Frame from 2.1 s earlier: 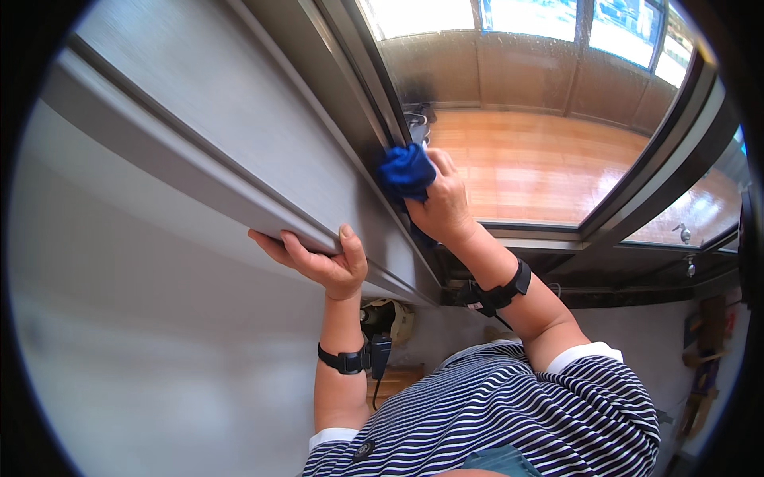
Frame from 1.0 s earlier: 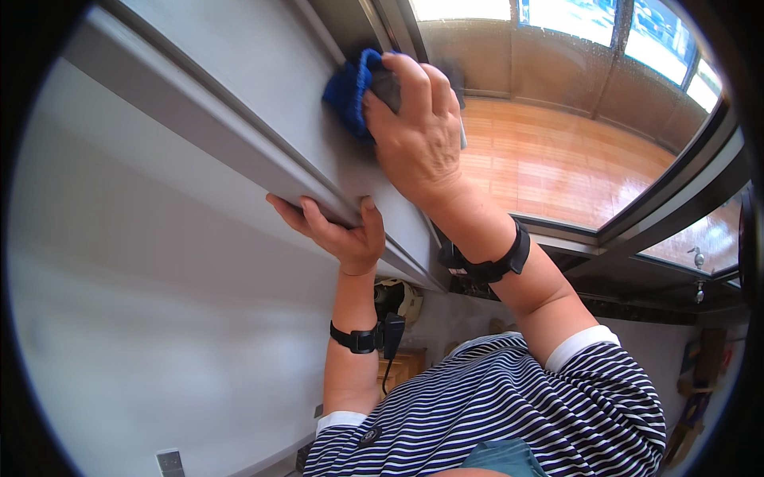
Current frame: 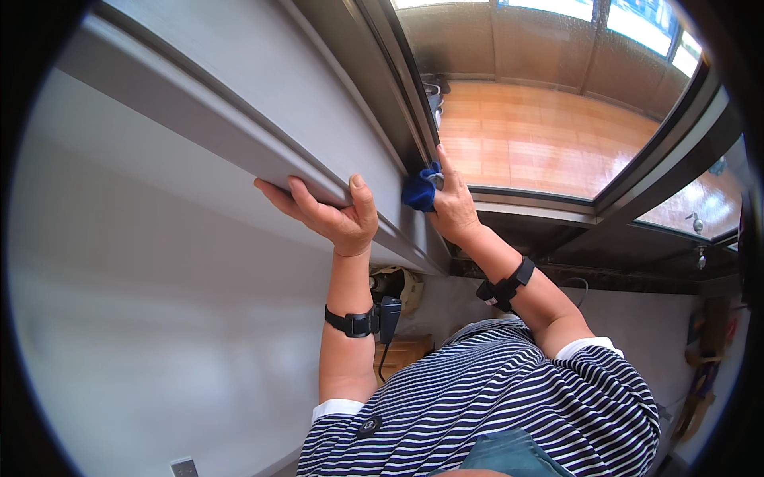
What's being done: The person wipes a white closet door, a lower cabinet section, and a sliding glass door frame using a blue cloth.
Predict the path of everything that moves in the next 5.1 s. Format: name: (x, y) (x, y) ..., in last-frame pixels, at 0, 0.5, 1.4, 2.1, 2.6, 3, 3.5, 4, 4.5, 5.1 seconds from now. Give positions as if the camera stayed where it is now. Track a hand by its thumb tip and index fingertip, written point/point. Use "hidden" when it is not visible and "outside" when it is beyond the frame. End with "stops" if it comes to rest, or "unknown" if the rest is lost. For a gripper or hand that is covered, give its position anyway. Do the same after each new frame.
blue and gray cleaning cloth: (423, 190) (418, 196) (455, 220) (448, 208) (444, 194) (501, 212) (494, 212) (488, 210) (532, 210) (559, 263)
left hand: (354, 180)/(286, 176) (351, 182)/(280, 179) (339, 186)/(271, 181) (344, 179)/(275, 175) (337, 186)/(266, 187) (335, 184)/(266, 185) (342, 183)/(274, 182) (343, 180)/(275, 176) (351, 177)/(282, 174) (351, 167)/(287, 162)
right hand: (435, 195)/(424, 176) (430, 199)/(420, 188) (460, 216)/(460, 200) (447, 191)/(454, 184) (447, 201)/(448, 191) (511, 216)/(512, 214) (504, 220)/(506, 215) (500, 217)/(499, 214) (539, 222)/(541, 218) (570, 251)/(575, 238)

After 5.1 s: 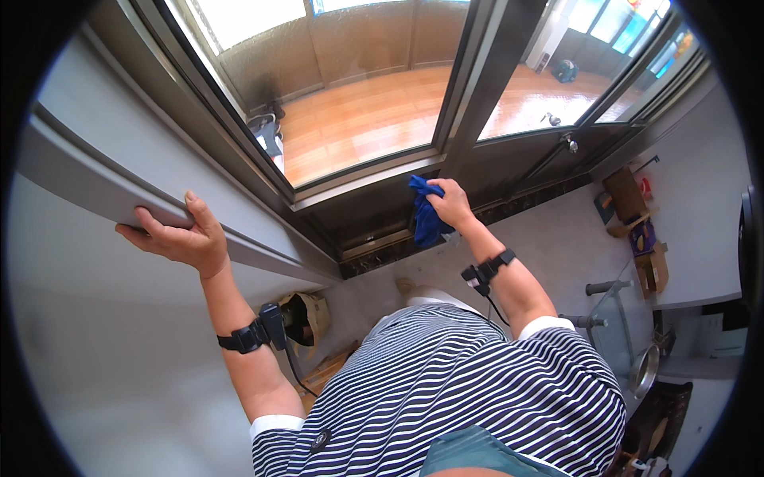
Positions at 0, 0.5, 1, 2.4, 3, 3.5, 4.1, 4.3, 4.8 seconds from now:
blue and gray cleaning cloth: (426, 211) (419, 206) hidden hidden (384, 61) hidden outside hidden hidden
left hand: (190, 195)/(138, 206) (427, 205)/(417, 185) unknown
right hand: (431, 195)/(430, 183) (435, 200)/(421, 186) (513, 207)/(509, 204) (493, 227)/(493, 220) (497, 242)/(499, 235) (492, 245)/(495, 241) (485, 228)/(489, 226) (478, 225)/(482, 225) (500, 238)/(505, 235)

